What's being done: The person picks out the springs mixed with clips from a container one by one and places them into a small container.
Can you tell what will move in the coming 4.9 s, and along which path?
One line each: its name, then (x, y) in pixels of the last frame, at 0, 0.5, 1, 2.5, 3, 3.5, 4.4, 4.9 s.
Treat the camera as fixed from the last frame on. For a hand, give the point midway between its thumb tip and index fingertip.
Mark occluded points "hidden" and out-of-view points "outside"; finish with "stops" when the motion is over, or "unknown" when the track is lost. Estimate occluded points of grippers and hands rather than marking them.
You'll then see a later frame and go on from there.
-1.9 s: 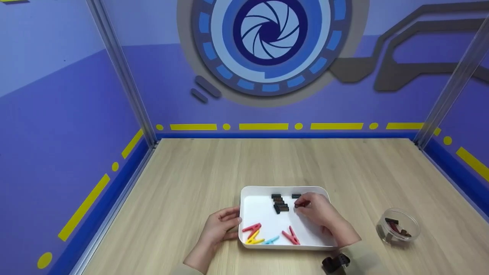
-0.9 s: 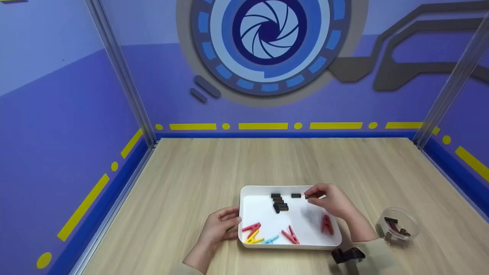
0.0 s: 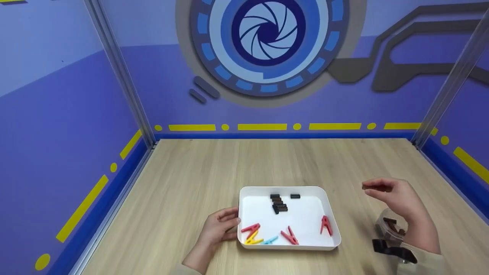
dark brown coil spring: (368, 187) (389, 193) (402, 203) hidden hidden hidden hidden hidden
right hand: (364, 190) (386, 197) (399, 205) (396, 209) (390, 205) (379, 200) (348, 194) (325, 196)

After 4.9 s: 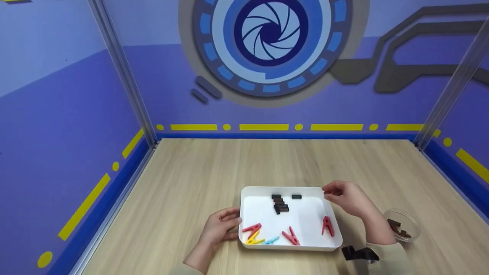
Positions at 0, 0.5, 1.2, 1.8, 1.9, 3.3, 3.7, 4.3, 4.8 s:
black coil spring: (296, 196) (296, 196) (297, 198) (300, 205) (301, 206) (306, 205) (313, 200) (343, 189) (372, 191)
right hand: (326, 196) (307, 201) (300, 202) (302, 210) (302, 211) (306, 209) (312, 204) (341, 193) (369, 194)

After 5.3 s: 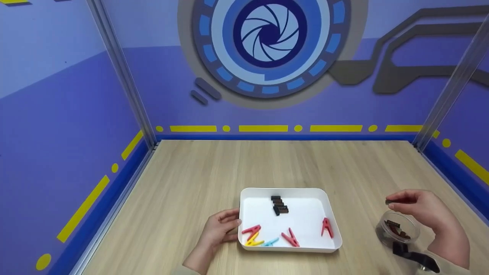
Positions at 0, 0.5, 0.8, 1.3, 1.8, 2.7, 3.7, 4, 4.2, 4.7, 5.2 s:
black coil spring: (390, 202) (397, 212) (396, 216) hidden hidden hidden hidden hidden hidden hidden hidden
right hand: (389, 205) (396, 216) (396, 219) (396, 220) (390, 212) (361, 203) (315, 208) (301, 209) (295, 212) (287, 216) (290, 219)

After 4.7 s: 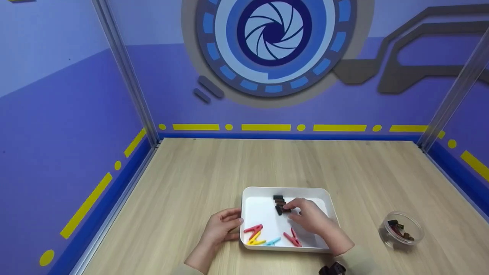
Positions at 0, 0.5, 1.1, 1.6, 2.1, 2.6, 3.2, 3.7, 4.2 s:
dark brown coil spring: (287, 210) (291, 213) (291, 215) (293, 211) (300, 206) (308, 202) (326, 196) (362, 192) (390, 199)
right hand: (290, 216) (293, 219) (293, 220) (294, 216) (299, 211) (307, 207) (325, 200) (359, 196) (388, 203)

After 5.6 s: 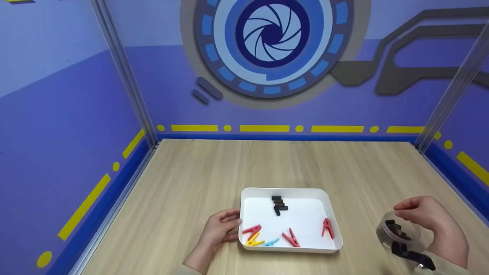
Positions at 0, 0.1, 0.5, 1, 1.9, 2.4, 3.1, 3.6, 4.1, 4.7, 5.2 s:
black coil spring: (277, 211) (277, 211) (277, 211) (277, 211) (277, 211) (277, 211) (277, 211) (277, 212) (278, 215) (287, 210) (294, 208)
right hand: (396, 214) (395, 212) (387, 203) (370, 197) (330, 197) (310, 202) (283, 210) (279, 214) (283, 220) (291, 217) (295, 213)

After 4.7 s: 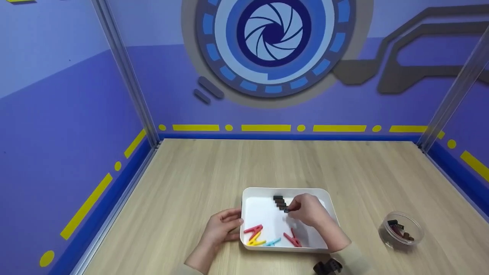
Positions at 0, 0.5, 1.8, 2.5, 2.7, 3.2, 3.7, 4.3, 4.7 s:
black coil spring: (289, 210) (295, 208) (336, 195) (373, 198) (383, 201) (398, 211) (402, 220) hidden hidden
right hand: (292, 216) (297, 213) (337, 199) (374, 202) (384, 205) (398, 215) (403, 222) (397, 217) (385, 207)

